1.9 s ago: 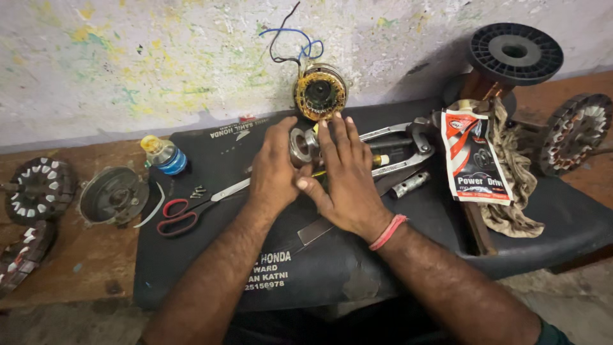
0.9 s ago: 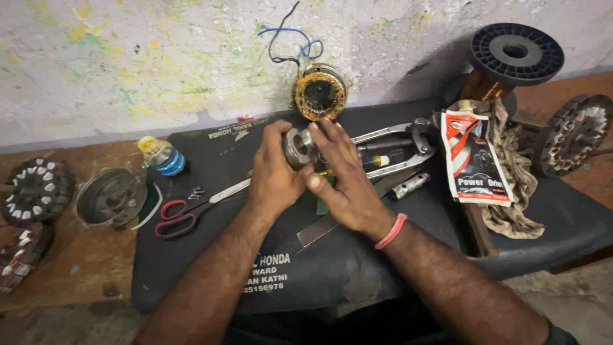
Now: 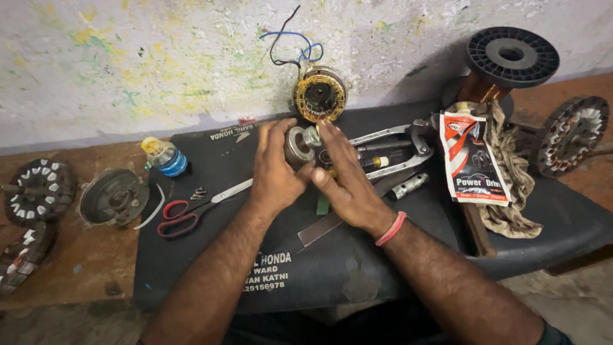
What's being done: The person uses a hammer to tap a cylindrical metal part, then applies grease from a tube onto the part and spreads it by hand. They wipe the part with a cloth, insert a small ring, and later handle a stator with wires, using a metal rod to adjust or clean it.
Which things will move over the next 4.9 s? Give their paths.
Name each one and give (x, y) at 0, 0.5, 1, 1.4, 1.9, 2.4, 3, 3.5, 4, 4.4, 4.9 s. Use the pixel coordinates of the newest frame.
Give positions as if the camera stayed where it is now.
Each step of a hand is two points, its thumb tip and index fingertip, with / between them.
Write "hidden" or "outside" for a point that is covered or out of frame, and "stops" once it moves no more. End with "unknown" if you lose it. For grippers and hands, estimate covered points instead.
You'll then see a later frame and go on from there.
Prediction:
red, white and black grease pouch: (473, 159) (473, 159) (473, 159) (473, 159) (473, 159) (473, 159) (476, 119) (334, 169) (334, 187) (334, 191) (333, 197)
left hand: (312, 160)/(292, 119) (315, 160)/(293, 121) (308, 157)/(287, 124) (305, 161)/(288, 124) (312, 166)/(289, 127) (310, 172)/(298, 131) (311, 155)/(291, 130) (337, 140)/(342, 124) (333, 147)/(338, 136) (336, 150)/(336, 147) (337, 154)/(340, 154)
right hand: (314, 174)/(323, 125) (302, 180)/(316, 125) (331, 169)/(336, 117) (334, 176)/(318, 139) (312, 188)/(312, 128) (340, 159)/(374, 103) (488, 121)/(524, 65) (348, 140)/(371, 87) (343, 152)/(362, 102) (344, 154)/(360, 102) (344, 161)/(345, 117)

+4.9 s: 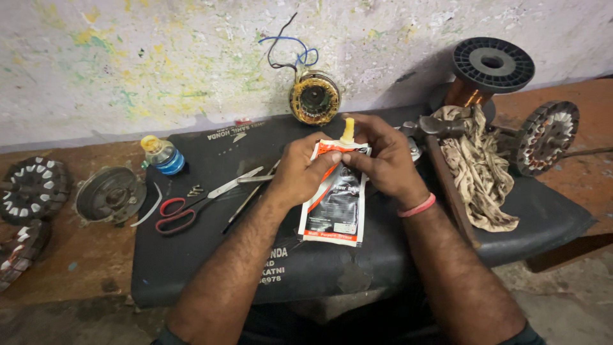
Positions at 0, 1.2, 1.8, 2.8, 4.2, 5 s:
cylindrical metal rotor with shaft: hidden (297, 171) (293, 141) (297, 145) (300, 140) (303, 143)
red, white and black grease pouch: (336, 192) (465, 147) stops
left hand: (336, 153)/(340, 153) (300, 198)/(300, 156) (311, 156)/(287, 125) (317, 159)/(295, 129) (320, 153)/(291, 113) (315, 156)/(295, 119)
right hand: (344, 160)/(345, 118) (405, 125)/(419, 83) (298, 178)/(319, 113) (319, 166)/(314, 124) (369, 135)/(330, 115) (308, 170)/(322, 121)

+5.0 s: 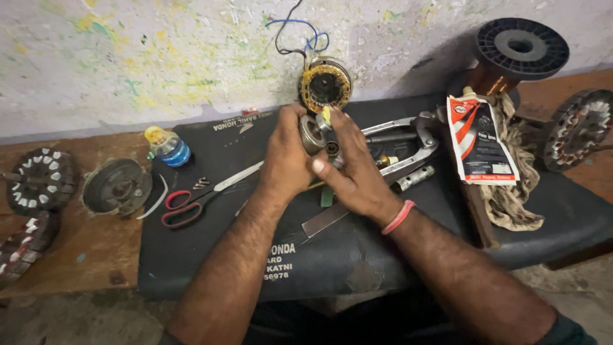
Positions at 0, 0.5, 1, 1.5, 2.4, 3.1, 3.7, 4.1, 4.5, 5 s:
left hand: (323, 148)/(302, 109) (323, 152)/(306, 112) (323, 148)/(308, 100) (322, 152)/(309, 106) (326, 153)/(311, 111) (328, 148)/(311, 111) (332, 153)/(315, 115) (327, 155)/(314, 119) (329, 152)/(314, 102) (327, 149)/(309, 109)
right hand: (316, 163)/(332, 111) (316, 168)/(329, 118) (353, 151)/(354, 103) (341, 154)/(342, 108) (343, 170)/(332, 111) (336, 173)/(337, 108) (342, 169)/(328, 110) (337, 171)/(320, 121) (348, 159)/(353, 101) (353, 157)/(338, 117)

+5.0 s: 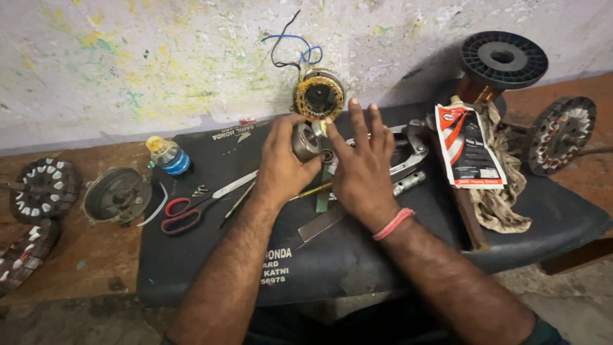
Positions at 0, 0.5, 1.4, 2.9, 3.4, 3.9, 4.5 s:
cylindrical metal rotor with shaft: (306, 142) (305, 142) (308, 144) hidden (294, 158) stops
red, white and black grease pouch: (469, 147) (469, 147) (469, 147) (481, 116) (350, 162) (349, 180) (348, 182)
left hand: (319, 156)/(301, 118) (321, 156)/(302, 117) (323, 157)/(299, 119) (324, 150)/(305, 120) (336, 134)/(353, 122) (347, 149)/(359, 137) (346, 150)/(359, 140)
right hand: (345, 163)/(329, 125) (328, 172)/(332, 114) (322, 174)/(326, 113) (473, 123)/(530, 70) (373, 160)/(400, 92) (382, 137)/(369, 88) (392, 152)/(372, 116)

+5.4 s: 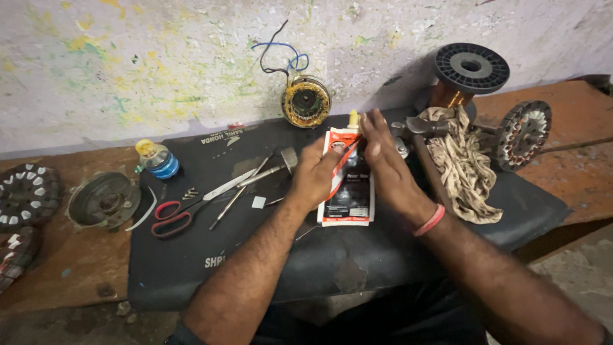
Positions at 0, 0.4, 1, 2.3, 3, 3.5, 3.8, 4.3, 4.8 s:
red, white and black grease pouch: (347, 177) (330, 157) (216, 132) (222, 148) (217, 138) stops
stained beige cloth: (463, 168) (452, 160) (451, 153) (447, 150) (447, 149) (449, 150) (462, 163) stops
left hand: (340, 147)/(354, 138) (313, 130)/(323, 119) (217, 98)/(217, 97) (218, 166)/(216, 149) (245, 155)/(246, 132) (277, 143)/(277, 141) (305, 129)/(293, 128) (296, 141)/(285, 124) (305, 169)/(293, 127)
right hand: (374, 145)/(363, 120) (456, 163)/(452, 153) (457, 170)/(462, 169) (453, 170)/(466, 174) (455, 171)/(467, 174) (458, 169)/(471, 174) (389, 179)/(400, 149) (311, 135)/(316, 115) (319, 134)/(319, 122)

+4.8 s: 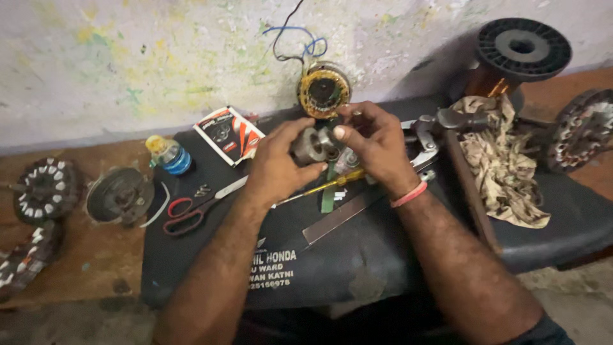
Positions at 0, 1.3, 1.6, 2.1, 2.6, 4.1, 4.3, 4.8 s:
cylindrical metal rotor with shaft: (308, 148) (317, 142) (319, 141) (319, 142) (316, 151) (312, 150) (313, 150) (319, 150)
small bearing seal ring: hidden (325, 140) (327, 139) (327, 141) (319, 149) (316, 152) (316, 153) (323, 152)
left hand: (322, 169)/(309, 123) (333, 157)/(313, 115) (332, 160)/(316, 116) (316, 138)/(312, 139) (316, 150)/(312, 152) (317, 160)/(310, 153) (317, 161)/(310, 156) (320, 179)/(314, 147)
right hand: (337, 131)/(338, 116) (329, 146)/(332, 138) (332, 141)/(334, 135) (332, 146)/(334, 137) (330, 147)/(328, 145) (328, 160)/(322, 149) (329, 160)/(323, 149) (334, 155)/(328, 147)

